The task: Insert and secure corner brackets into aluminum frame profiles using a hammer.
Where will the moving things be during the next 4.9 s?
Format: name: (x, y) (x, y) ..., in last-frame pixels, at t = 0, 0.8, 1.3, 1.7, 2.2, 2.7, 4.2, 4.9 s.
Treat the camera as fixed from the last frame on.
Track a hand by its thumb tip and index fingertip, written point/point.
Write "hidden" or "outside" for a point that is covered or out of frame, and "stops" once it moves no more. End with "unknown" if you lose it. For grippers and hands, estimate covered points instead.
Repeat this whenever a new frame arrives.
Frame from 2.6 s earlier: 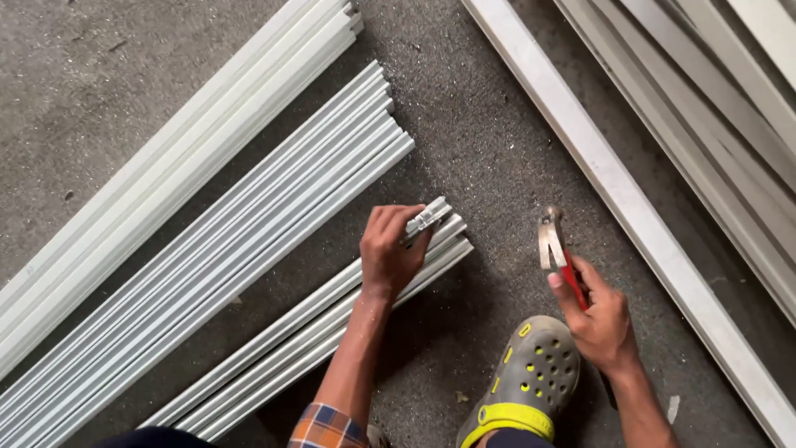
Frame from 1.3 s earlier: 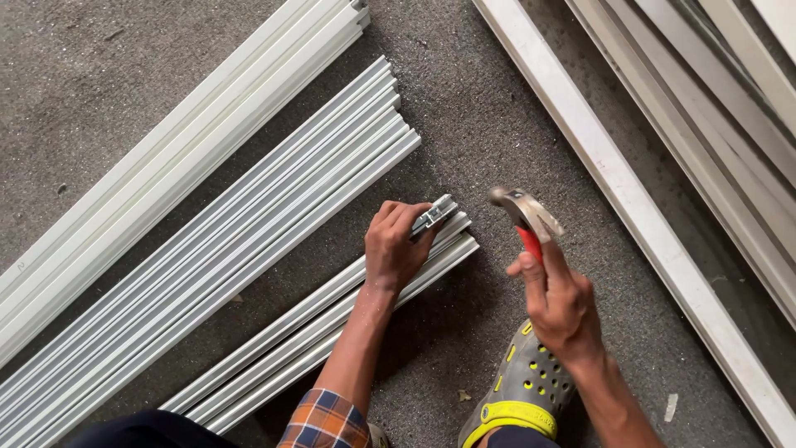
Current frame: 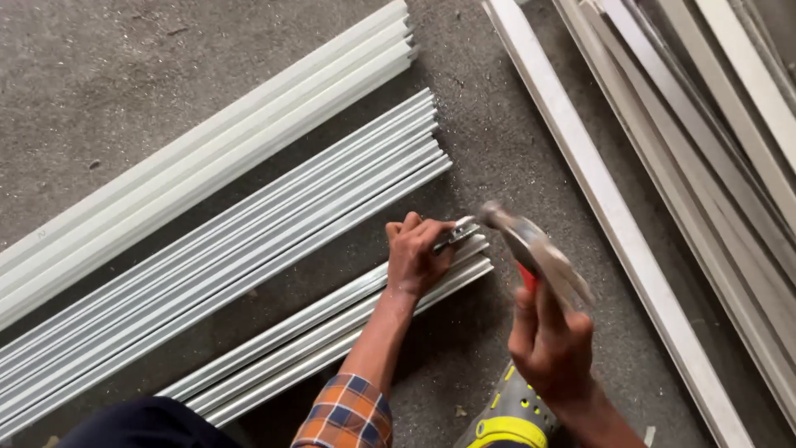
claw hammer with red and black handle: (530, 276) (546, 294) (567, 306) (576, 310) (526, 288) (530, 291) (574, 287) (525, 293)
small metal bracket piece: (460, 231) (451, 231) (474, 253) (474, 251) (472, 250) (480, 258) stops
left hand: (451, 248)/(452, 231) (457, 234)/(451, 224) (465, 268)/(463, 249) (466, 262)/(464, 244) (465, 257)/(463, 244) (467, 269)/(469, 250) (469, 270)/(465, 256) (469, 270)/(467, 256)
right hand: (513, 291)/(519, 251) (545, 314)/(561, 275) (568, 325)/(587, 291) (576, 328)/(597, 295) (527, 313)/(532, 277) (525, 316)/(526, 277) (578, 309)/(596, 276) (529, 318)/(544, 278)

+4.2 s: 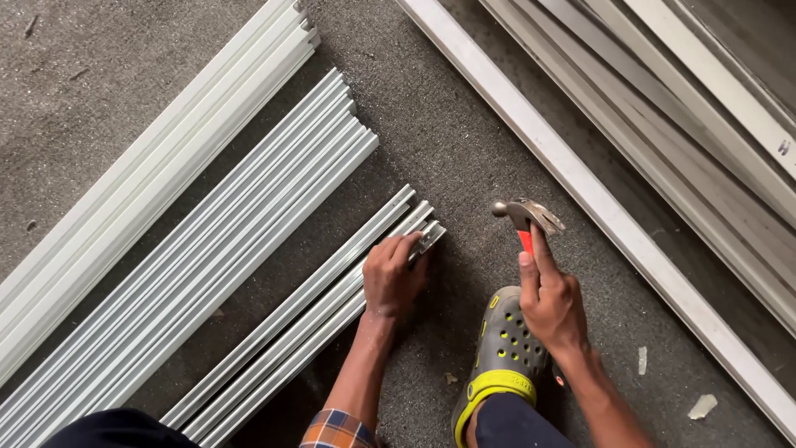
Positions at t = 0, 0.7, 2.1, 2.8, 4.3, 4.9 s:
claw hammer with red and black handle: (526, 241) (479, 257) (512, 247) (506, 238) stops
small metal bracket piece: (427, 238) (421, 242) (397, 257) hidden (306, 432) (306, 432)
small bunch of silver aluminum profiles: (298, 330) (298, 330) (298, 330) (213, 428) (186, 417) (400, 284)
left hand: (426, 249)/(419, 237) (426, 249)/(420, 237) (422, 253)/(419, 239) (402, 296)/(373, 251) outside (93, 387)/(58, 338)
right hand: (527, 260)/(538, 225) (482, 279)/(484, 237) (504, 267)/(504, 264) (436, 283)/(411, 232) (320, 165)/(325, 129) (276, 178)/(242, 87)

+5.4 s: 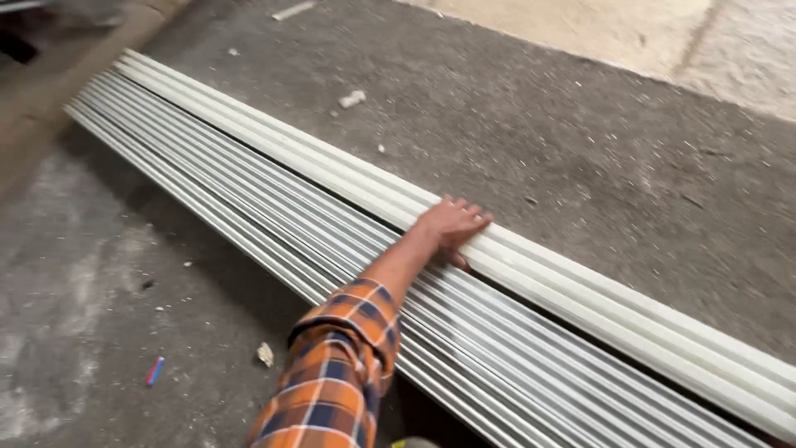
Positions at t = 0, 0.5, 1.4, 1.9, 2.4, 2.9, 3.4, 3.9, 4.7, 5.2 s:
bunch of white frame profiles: (417, 214) (455, 248) (583, 321) stops
left hand: (457, 272)/(486, 217) (423, 259)/(448, 220) outside outside outside outside (795, 435)/outside (791, 435)/outside (779, 433)/outside outside
right hand: (680, 351)/(716, 284) (716, 418)/(753, 347) outside outside outside outside outside outside outside outside

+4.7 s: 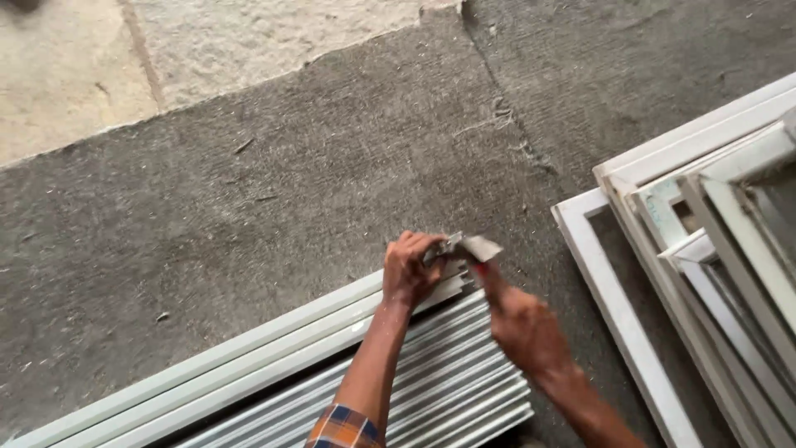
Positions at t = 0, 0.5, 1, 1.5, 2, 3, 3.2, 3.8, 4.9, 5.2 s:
claw hammer with red and black handle: (485, 270) (539, 288) (563, 297) (556, 294) (558, 291) (530, 278) (533, 277) (489, 274) (504, 288) (537, 302)
left hand: (438, 248)/(442, 233) (443, 237)/(438, 221) (452, 260)/(449, 246) stops
right hand: (494, 284)/(492, 243) (539, 304)/(550, 261) (561, 313)/(574, 274) (553, 311)/(565, 273) (556, 308)/(568, 269) (529, 294)/(535, 255) (529, 293)/(535, 255) (499, 295)/(488, 263) (508, 317)/(508, 282) (538, 325)/(544, 286)

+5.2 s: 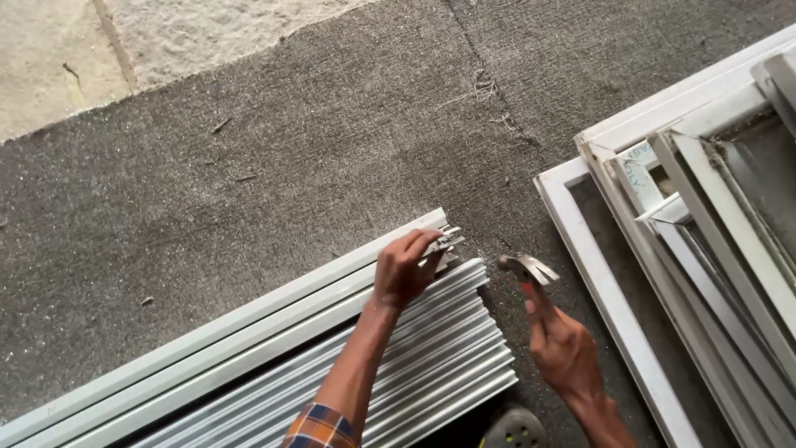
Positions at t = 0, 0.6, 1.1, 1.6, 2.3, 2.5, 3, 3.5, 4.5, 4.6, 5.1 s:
claw hammer with red and black handle: (529, 289) (554, 298) (555, 295) (548, 292) (545, 291) (540, 290) (515, 283) (488, 275) (516, 288) (538, 287) (535, 297)
small metal bracket piece: (444, 241) (450, 255) (450, 250) (450, 251) (450, 251) (447, 252) (446, 253) (443, 254) (451, 255) (452, 255) (480, 269)
left hand: (440, 249)/(439, 234) (445, 264)/(441, 250) (443, 260)/(441, 245) (444, 263)/(442, 249) (445, 263)/(441, 248) (444, 261)/(440, 248) (442, 261)/(440, 249) (441, 261)/(443, 250) (449, 263)/(447, 251) (450, 262)/(449, 249) (485, 277)/(478, 260)
right hand: (530, 312)/(535, 272) (547, 320)/(559, 282) (547, 317)/(556, 279) (539, 315)/(551, 279) (536, 315)/(545, 278) (534, 316)/(543, 279) (510, 309)/(513, 273) (495, 297)/(481, 264) (521, 309)/(519, 301) (539, 305)/(537, 284) (521, 298)/(533, 254)

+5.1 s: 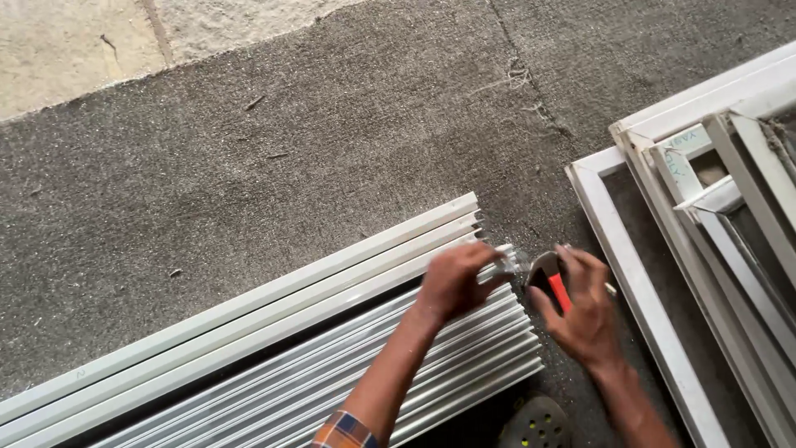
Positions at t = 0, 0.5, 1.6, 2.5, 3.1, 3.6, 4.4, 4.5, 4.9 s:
small metal bracket piece: (504, 263) (530, 209) (515, 216) (515, 216) (515, 216) (520, 211) (448, 160) (451, 162) (454, 175)
bunch of white frame profiles: (243, 324) (242, 321) (250, 314) (201, 286) (223, 290) (248, 289) stops
left hand: (506, 272)/(500, 255) (397, 278)/(386, 216) (346, 276)/(362, 266) (244, 318)/(227, 238) (239, 319)/(222, 258) (339, 262)/(323, 218) (447, 179)/(444, 166) (447, 179)/(443, 167) (451, 190)/(449, 175)
right hand: (540, 296)/(553, 253) (535, 216)/(536, 196) (387, 252)/(363, 228) (414, 246)/(370, 183) (409, 256)/(381, 191) (531, 221)/(538, 209) (513, 227)/(517, 204) (520, 234)/(523, 212) (558, 254)/(562, 236)

